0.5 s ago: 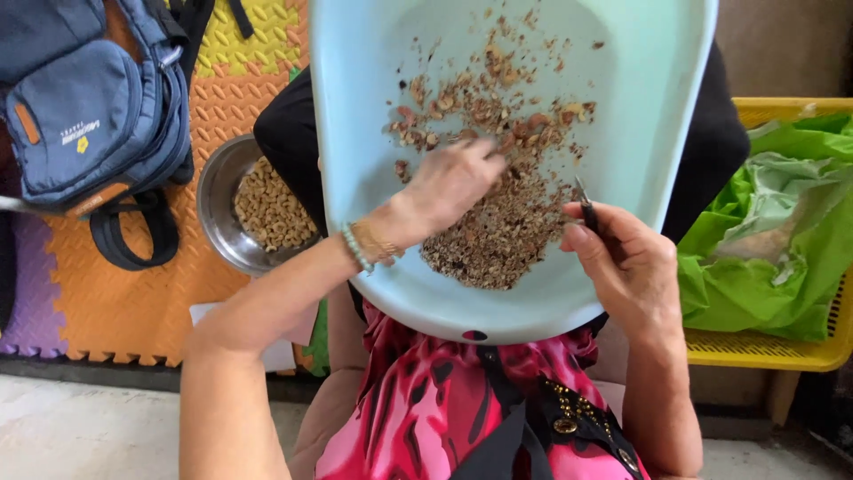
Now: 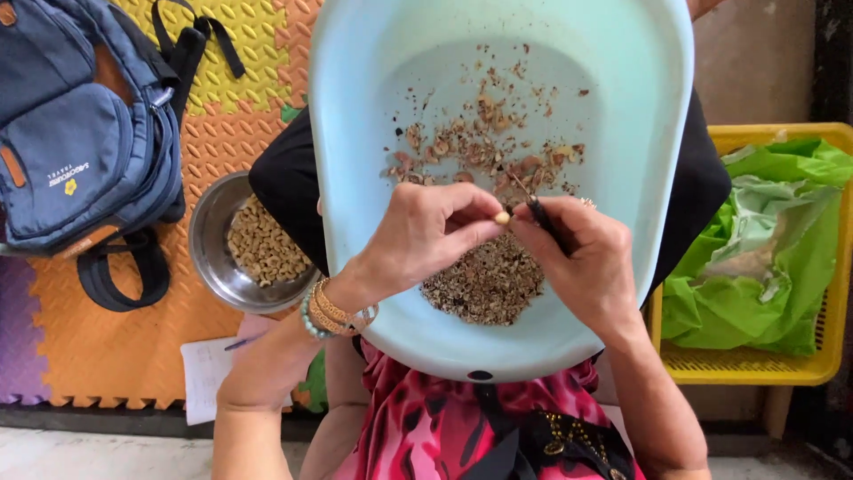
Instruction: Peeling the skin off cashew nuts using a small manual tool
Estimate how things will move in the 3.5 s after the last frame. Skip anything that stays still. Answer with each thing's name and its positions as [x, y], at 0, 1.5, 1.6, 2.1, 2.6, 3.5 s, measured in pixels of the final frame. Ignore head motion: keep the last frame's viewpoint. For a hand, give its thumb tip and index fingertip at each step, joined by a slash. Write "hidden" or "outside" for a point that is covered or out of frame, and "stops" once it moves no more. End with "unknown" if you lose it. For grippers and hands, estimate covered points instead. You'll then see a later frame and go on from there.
small black-handled peeling knife: [538, 212] [535, 243] [518, 255] [507, 253] stops
cashew nut: [503, 217] [480, 239] [477, 240] stops
left hand: [499, 226]/[503, 214] [477, 258]/[479, 226] [475, 260]/[478, 232] [470, 261]/[474, 226] [472, 261]/[477, 227] [473, 263]/[461, 215]
right hand: [521, 222]/[520, 210] [539, 253]/[511, 236] [523, 266]/[505, 241] [508, 265]/[494, 241] [510, 270]/[489, 249] [503, 254]/[500, 235]

